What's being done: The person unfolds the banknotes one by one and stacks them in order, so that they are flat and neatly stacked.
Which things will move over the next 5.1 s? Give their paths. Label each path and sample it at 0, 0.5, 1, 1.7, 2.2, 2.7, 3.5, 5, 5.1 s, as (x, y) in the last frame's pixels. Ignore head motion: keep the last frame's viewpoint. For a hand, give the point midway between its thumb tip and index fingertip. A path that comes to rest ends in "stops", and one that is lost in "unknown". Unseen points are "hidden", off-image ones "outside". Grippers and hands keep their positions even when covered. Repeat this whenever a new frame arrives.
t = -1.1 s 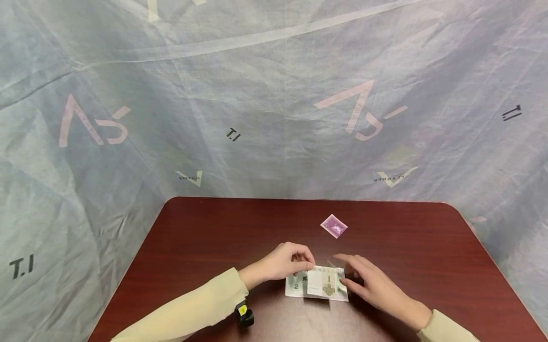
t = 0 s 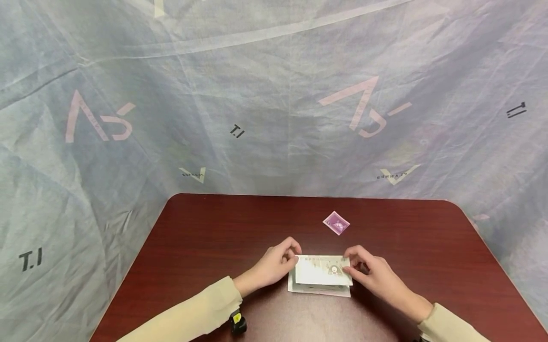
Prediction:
left hand: (299, 258) (300, 265) (298, 270) (299, 275) (298, 275) (298, 275) (317, 227) (326, 221) (326, 220)
right hand: (346, 265) (344, 267) (342, 273) (339, 278) stops

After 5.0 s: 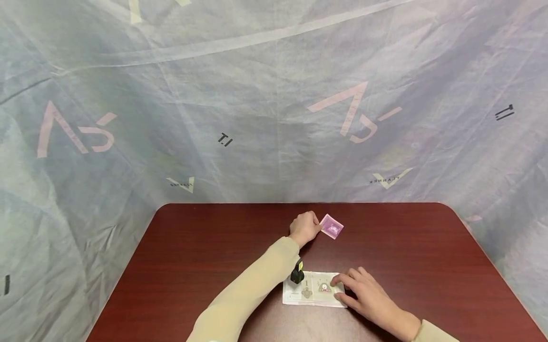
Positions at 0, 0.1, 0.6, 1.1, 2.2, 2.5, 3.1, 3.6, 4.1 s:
small purple banknote: (330, 226) (331, 227) (320, 225) (317, 226) (312, 236) (312, 239) (316, 238) (312, 237) (316, 250)
left hand: (320, 227) (320, 226) (312, 223) (307, 227) (302, 236) (300, 240) (303, 240) (300, 241) (302, 252)
right hand: (334, 292) (334, 291) (334, 291) (335, 291) (336, 289) (336, 288) (337, 288) (340, 282) (339, 272)

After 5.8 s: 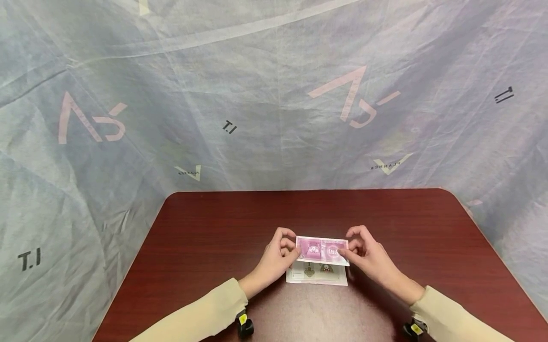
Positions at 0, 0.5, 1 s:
small purple banknote: (323, 251) (316, 248) (317, 261)
left hand: (299, 246) (298, 249) (299, 261)
right hand: (344, 247) (339, 253) (337, 266)

